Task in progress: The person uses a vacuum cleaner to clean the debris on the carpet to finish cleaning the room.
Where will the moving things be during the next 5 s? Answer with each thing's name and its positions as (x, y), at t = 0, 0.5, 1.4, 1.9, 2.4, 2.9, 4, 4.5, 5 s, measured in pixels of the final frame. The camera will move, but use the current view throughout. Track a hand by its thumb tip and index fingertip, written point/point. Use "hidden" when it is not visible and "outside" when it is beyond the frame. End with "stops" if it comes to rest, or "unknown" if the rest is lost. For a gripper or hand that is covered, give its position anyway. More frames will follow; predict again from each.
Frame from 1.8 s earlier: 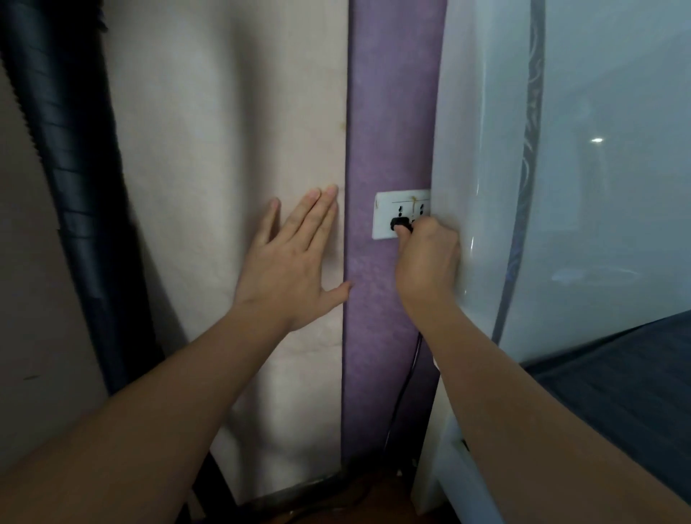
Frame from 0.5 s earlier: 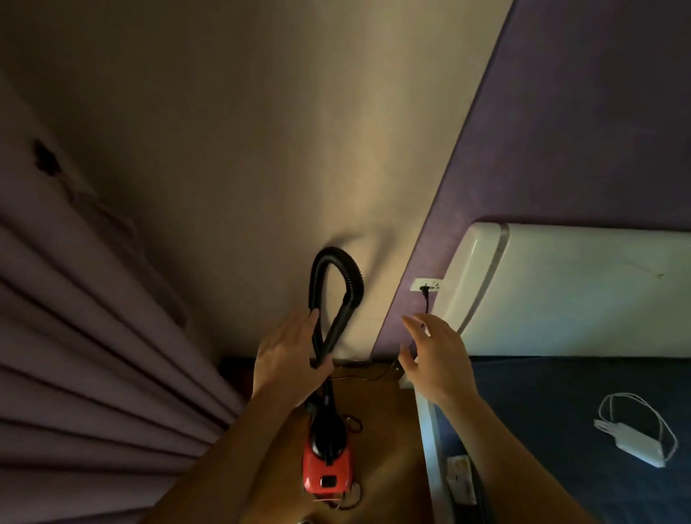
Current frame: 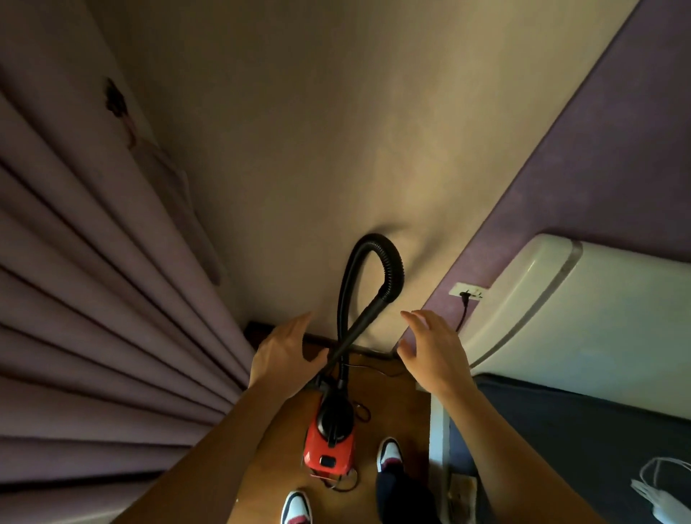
black vacuum cleaner wand with hose and floor nozzle: (348, 340) (361, 328) (326, 333) (289, 339) (268, 348) (279, 407) outside outside outside
left hand: (326, 353)/(309, 316) (382, 324)/(363, 303) (340, 336)/(332, 326) (298, 340)/(288, 330) (276, 357)/(268, 347) (269, 421)/(285, 421) outside outside outside
right hand: (397, 343)/(403, 315) (387, 321)/(389, 306) (331, 328)/(331, 316) (289, 336)/(288, 322) (264, 347)/(268, 336) (281, 391)/(279, 378) outside outside outside

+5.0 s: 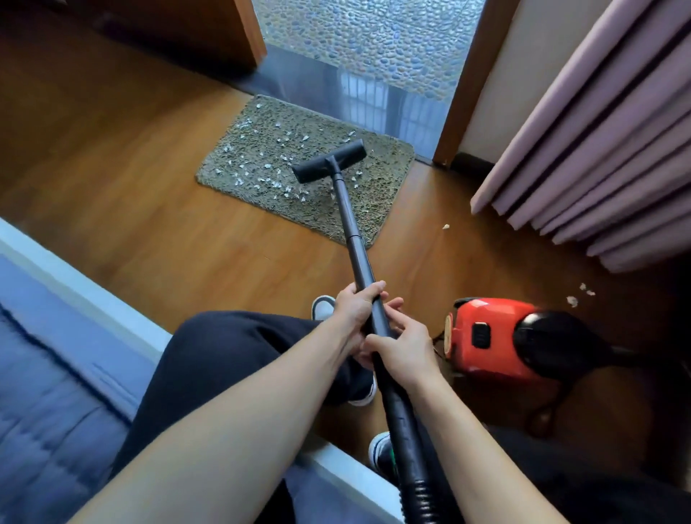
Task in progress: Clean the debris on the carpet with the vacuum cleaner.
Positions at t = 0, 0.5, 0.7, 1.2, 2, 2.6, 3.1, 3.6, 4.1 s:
black vacuum cleaner wand with hose and floor nozzle: (364, 276) (369, 294) (377, 296) (384, 289) (384, 286) (369, 296) (356, 292) (351, 247) (350, 251)
left hand: (387, 286)/(380, 291) (391, 314)/(382, 319) (396, 310)/(390, 316) (402, 305)/(398, 309) (402, 304)/(398, 308) (393, 321)/(383, 323) (378, 297)/(374, 307) (369, 258)/(367, 265) (370, 258)/(363, 266)
right hand: (362, 347)/(368, 303) (367, 366)/(368, 357) (423, 336)/(427, 339) (459, 368)/(481, 331) (438, 334)/(453, 334) (363, 399)/(367, 385) (354, 401)/(364, 384) (351, 306)/(351, 305) (351, 320)/(352, 314)

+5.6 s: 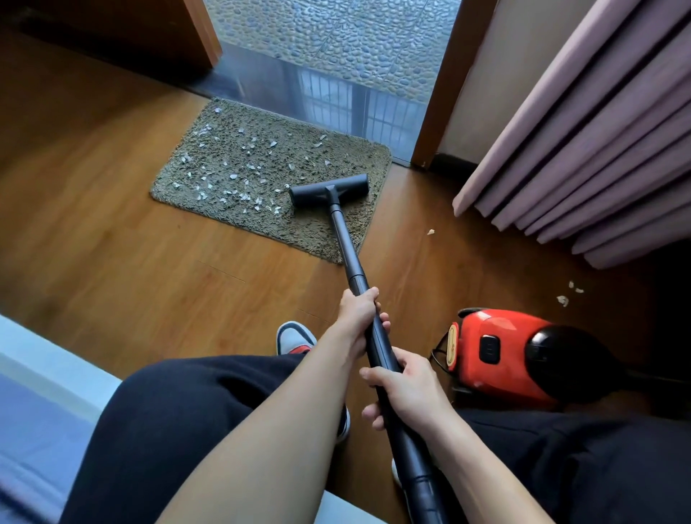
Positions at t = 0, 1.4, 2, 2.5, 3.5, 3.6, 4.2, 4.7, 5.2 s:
black vacuum cleaner wand with hose and floor nozzle: (358, 285) (349, 215) (360, 288) (313, 297) (288, 264) (295, 273) (284, 282) (257, 244) (280, 258)
left hand: (376, 294)/(371, 299) (366, 229)/(366, 232) (384, 304)/(378, 308) (340, 307)/(337, 313) (318, 271)/(316, 278) (325, 282)/(322, 288) (313, 290)/(313, 295) (287, 249)/(288, 256) (309, 265)/(310, 272)
right hand: (365, 373)/(366, 367) (342, 272)/(345, 270) (386, 394)/(387, 386) (341, 401)/(342, 388) (307, 342)/(307, 330) (317, 358)/(316, 345) (308, 370)/(308, 359) (271, 307)/(275, 304) (301, 329)/(302, 326)

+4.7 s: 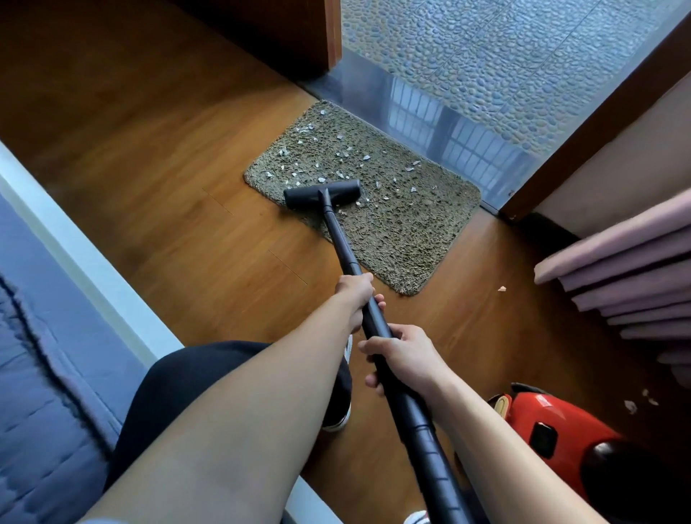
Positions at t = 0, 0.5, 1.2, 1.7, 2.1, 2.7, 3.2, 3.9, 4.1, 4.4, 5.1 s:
black vacuum cleaner wand with hose and floor nozzle: (353, 274) (371, 295) (392, 318) (396, 252) (399, 258) (390, 337) (362, 295) (338, 219) (339, 220) (344, 251) (334, 281)
left hand: (373, 281)/(371, 288) (391, 304)/(388, 309) (409, 328)/(403, 330) (409, 268)/(410, 268) (413, 273)/(409, 275) (410, 349)/(407, 350) (381, 307)/(377, 310) (357, 232)/(351, 237) (358, 232)/(354, 238) (365, 264)/(359, 269) (357, 292)/(352, 298)
right hand: (361, 349)/(365, 347) (385, 382)/(385, 376) (399, 416)/(401, 405) (393, 319)/(397, 319) (402, 332)/(403, 331) (400, 455)/(405, 451) (374, 390)/(376, 382) (345, 280)/(353, 285) (346, 279)/(351, 281) (357, 329)/(360, 327) (348, 369)/(349, 349)

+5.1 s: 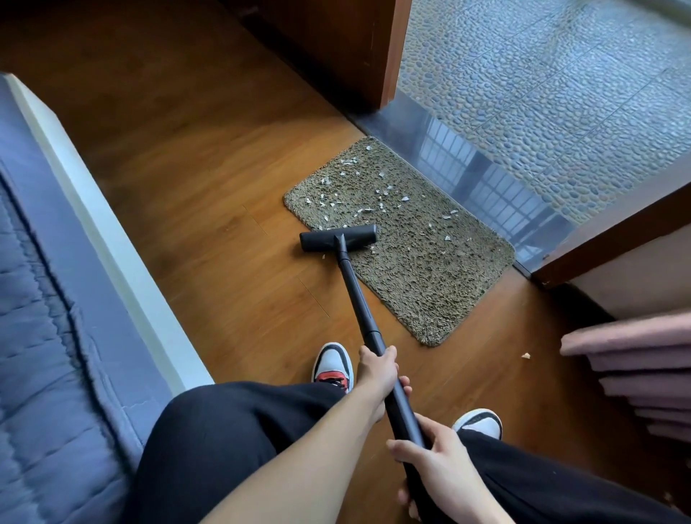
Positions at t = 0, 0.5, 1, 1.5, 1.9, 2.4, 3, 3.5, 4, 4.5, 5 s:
black vacuum cleaner wand with hose and floor nozzle: (373, 339) (358, 307) (370, 346) (378, 388) (389, 333) (381, 305) (390, 397) (390, 403) (409, 362) (412, 381) (414, 385)
left hand: (391, 350)/(384, 354) (376, 315)/(370, 321) (389, 354)/(382, 359) (395, 393)/(387, 394) (405, 341)/(396, 346) (397, 313)/(386, 316) (405, 401)/(398, 404) (403, 406)/(395, 406) (421, 370)/(409, 369) (425, 390)/(414, 387) (427, 393)/(417, 393)
right hand: (383, 445)/(385, 421) (373, 395)/(375, 390) (393, 453)/(392, 440) outside/(396, 483) (405, 436)/(404, 424) (394, 391)/(396, 390) outside/(409, 501) outside/(405, 510) (422, 485)/(422, 464) (427, 511)/(429, 499) (422, 511)/(427, 502)

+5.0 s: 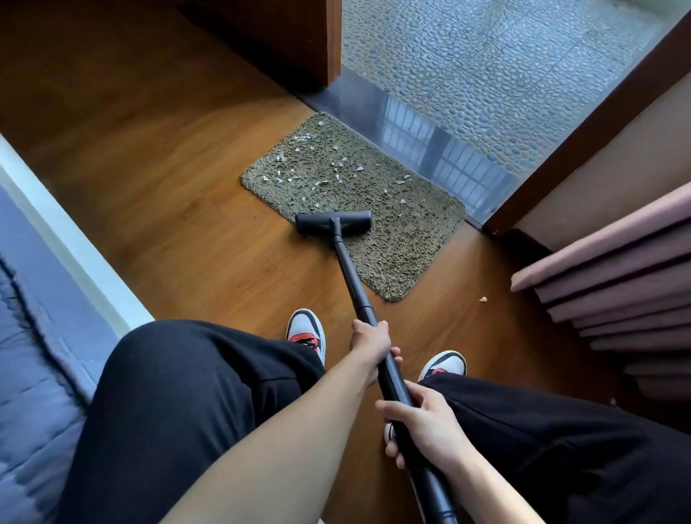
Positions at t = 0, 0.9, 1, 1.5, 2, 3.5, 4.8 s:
black vacuum cleaner wand with hose and floor nozzle: (366, 316) (329, 249) (330, 253) (332, 290) (326, 251) (406, 195) (369, 256)
left hand: (382, 325)/(375, 329) (347, 260)/(342, 265) (348, 264)/(343, 270) (352, 300)/(348, 306) (344, 261)/(339, 266) (414, 214)/(408, 221) (381, 275)/(376, 283)
right hand: (376, 411)/(381, 406) (336, 313)/(336, 292) (338, 318)/(335, 301) (342, 371)/(341, 334) (332, 313)/(333, 305) (388, 241)/(394, 236) (337, 308)/(349, 296)

